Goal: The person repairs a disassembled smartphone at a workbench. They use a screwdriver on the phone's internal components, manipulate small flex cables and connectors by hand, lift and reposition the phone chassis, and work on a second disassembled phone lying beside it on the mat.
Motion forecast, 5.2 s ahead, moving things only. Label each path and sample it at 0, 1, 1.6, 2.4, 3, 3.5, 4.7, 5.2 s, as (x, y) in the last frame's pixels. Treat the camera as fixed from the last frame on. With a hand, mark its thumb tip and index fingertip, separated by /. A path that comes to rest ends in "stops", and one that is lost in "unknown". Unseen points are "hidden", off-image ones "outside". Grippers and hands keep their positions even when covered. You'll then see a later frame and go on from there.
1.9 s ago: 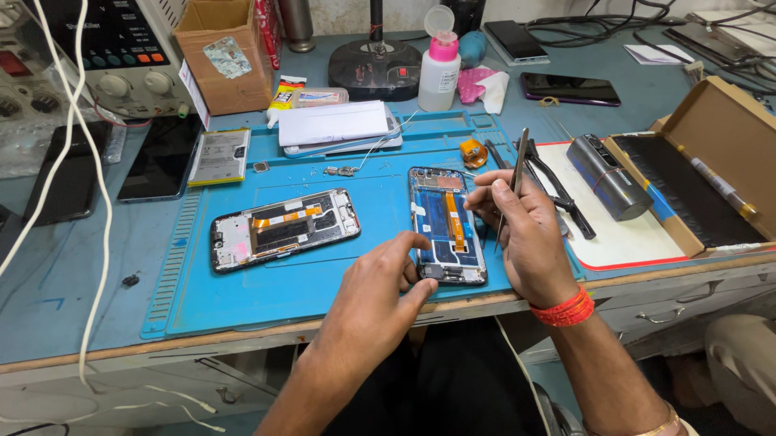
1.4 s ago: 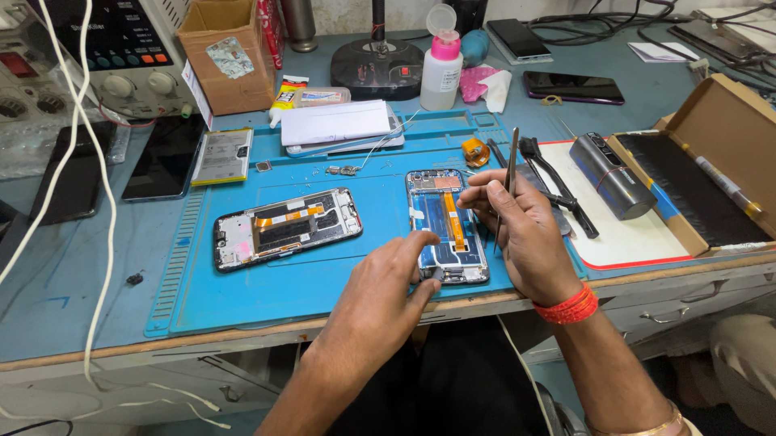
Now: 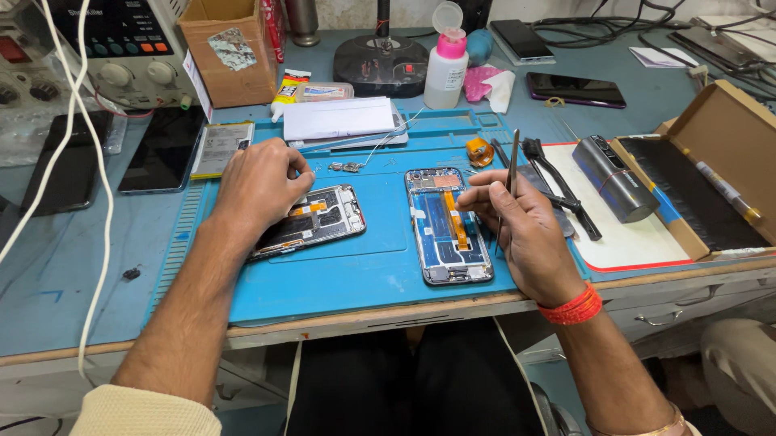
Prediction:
metal tweezers: (510, 182) (544, 181) (503, 198) (487, 193) stops
small circuit board with thin antenna wire: (346, 167) (346, 167) (346, 167) (346, 167) (348, 168) (364, 154) (471, 268) (470, 271)
left hand: (308, 180)/(301, 177) (314, 180)/(307, 177) (310, 176)/(310, 173) (337, 177)/(339, 157) (337, 177)/(334, 171) (351, 167)/(349, 159) (454, 281)/(450, 268) (446, 273)/(447, 259)
right hand: (498, 185)/(475, 181) (541, 174)/(512, 173) (511, 218)/(503, 185) (486, 211)/(483, 179) (480, 213)/(483, 182) (479, 212)/(483, 183) (505, 196)/(515, 173) (499, 202)/(508, 178)

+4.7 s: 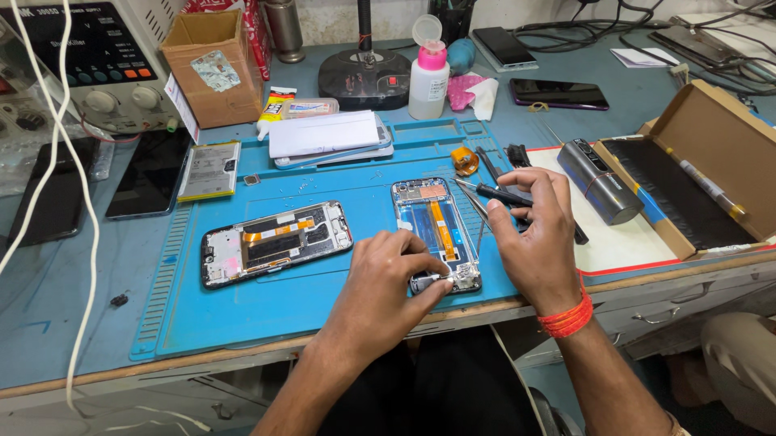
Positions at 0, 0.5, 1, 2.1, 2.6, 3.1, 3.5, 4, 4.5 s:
left hand: (447, 289)/(443, 276) (439, 281)/(439, 267) (440, 288)/(438, 281) (440, 287)/(441, 283) (443, 299)/(441, 287) (445, 297)/(444, 290) (448, 291)/(445, 295) (445, 300)/(442, 280) (449, 301)/(429, 282)
right hand: (495, 202)/(503, 178) (489, 208)/(496, 184) (489, 209)/(495, 186) (469, 273)/(467, 266) (467, 279)/(470, 274) (468, 284)/(469, 280) (471, 286)/(473, 280) (509, 241)/(495, 239) (470, 298)/(485, 263)

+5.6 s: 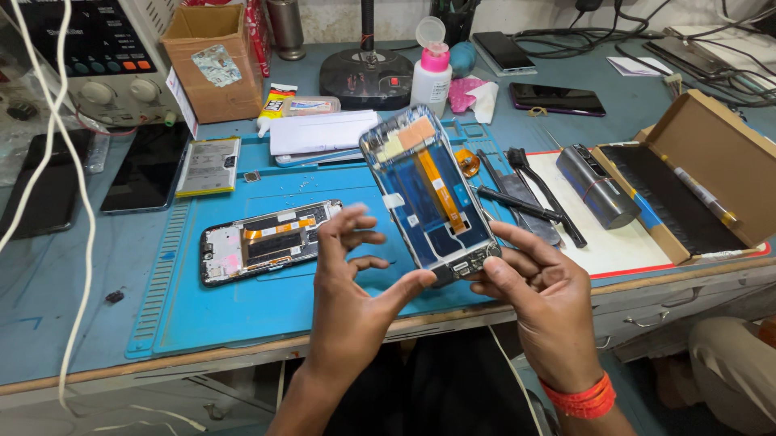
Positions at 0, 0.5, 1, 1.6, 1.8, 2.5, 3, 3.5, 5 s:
blue phone chassis with orange flex cable: (430, 196) (373, 185) (386, 178) (397, 197) (412, 215) (446, 228) (437, 240) stops
small circuit board with thin antenna wire: (473, 260) (426, 247) (428, 254) (429, 259) (436, 264) (477, 263) (467, 284) (458, 286) (458, 286)
left hand: (434, 278)/(370, 209) (409, 262)/(381, 218) (409, 268)/(380, 207) (409, 268)/(373, 200) (410, 272)/(366, 200) (395, 250)/(357, 196) (387, 185)/(386, 169) (380, 187)/(385, 181) (416, 250)/(419, 215)
right hand: (492, 261)/(492, 224) (443, 245)/(430, 210) (436, 247)/(428, 224) (441, 250)/(449, 195) (444, 257)/(453, 209) (496, 247)/(493, 234) (464, 292)/(476, 253) (459, 292)/(477, 267) (516, 199)/(519, 193)

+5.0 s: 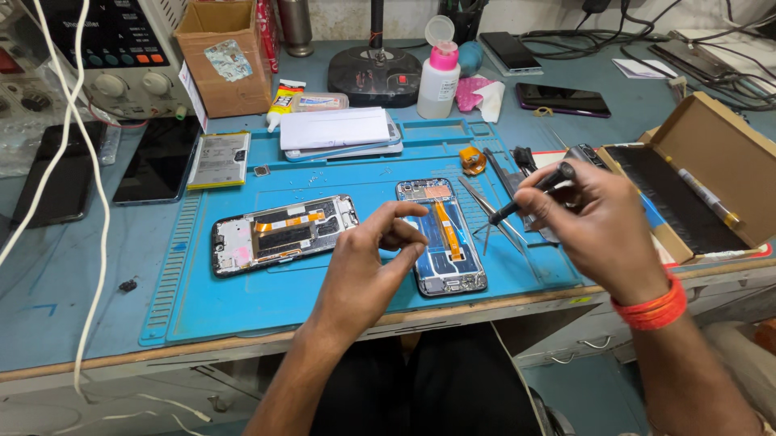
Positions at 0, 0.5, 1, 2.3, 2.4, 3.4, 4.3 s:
black precision screwdriver: (527, 196) (539, 188) (508, 193) (485, 196) (472, 210) (453, 220) (454, 226)
left hand: (422, 246)/(425, 212) (430, 257)/(433, 224) (432, 262)/(432, 222) (418, 258)/(427, 225) (414, 262)/(427, 238) (414, 257)/(423, 249) (415, 261)/(424, 257)
right hand: (521, 197)/(524, 191) (535, 185)/(555, 145) (502, 199)/(528, 135) (481, 207)/(486, 143) (470, 219)/(474, 159) (450, 228)/(439, 175) (454, 237)/(440, 180)

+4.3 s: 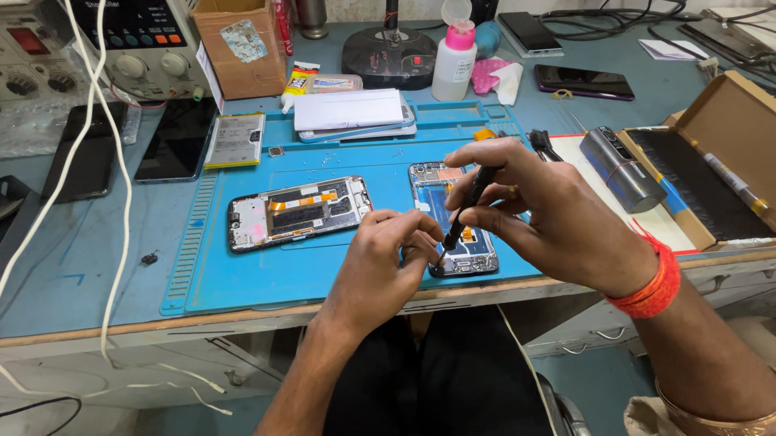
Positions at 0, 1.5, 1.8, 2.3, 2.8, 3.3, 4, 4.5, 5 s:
black precision screwdriver: (466, 207) (465, 203) (466, 206) (457, 211) (461, 206) (454, 213) (454, 205) (483, 196) (486, 198)
left hand: (426, 244)/(435, 240) (388, 184)/(389, 172) (397, 171)/(393, 170) (393, 171)/(389, 171) (418, 212)/(411, 196) (420, 261)/(421, 234) (433, 272)/(430, 236) (439, 265)/(437, 229) (446, 263)/(456, 212)
right hand: (465, 220)/(453, 161) (455, 224)/(469, 173) (452, 219)/(456, 173) (438, 231)/(438, 177) (458, 226)/(464, 178) (441, 235)/(440, 184) (442, 223)/(446, 163) (472, 215)/(477, 152) (477, 214)/(482, 153)

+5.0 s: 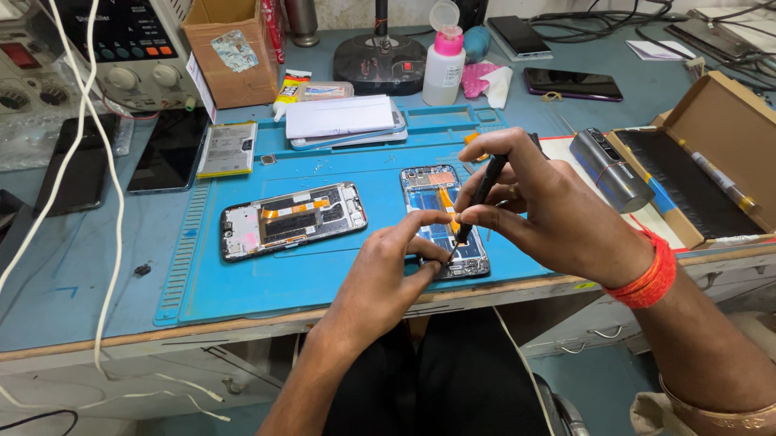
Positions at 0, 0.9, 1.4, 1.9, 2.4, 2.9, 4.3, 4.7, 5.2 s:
black precision screwdriver: (478, 201) (471, 205) (466, 206) (471, 204) (471, 203) (469, 205) (466, 206) (468, 204) (559, 164)
left hand: (440, 266)/(449, 215) (437, 268)/(445, 220) (438, 265)/(444, 218) (438, 267)/(444, 222) (437, 266)/(445, 220) (437, 266)/(443, 218) (433, 264)/(440, 224) (432, 267)/(440, 227) (425, 266)/(435, 236)
right hand: (469, 217)/(472, 156) (460, 218)/(476, 163) (454, 217)/(455, 170) (443, 215)/(455, 157) (450, 221)/(464, 170) (450, 224)/(449, 169) (446, 223)/(459, 168) (449, 223)/(466, 162) (542, 158)/(578, 138)

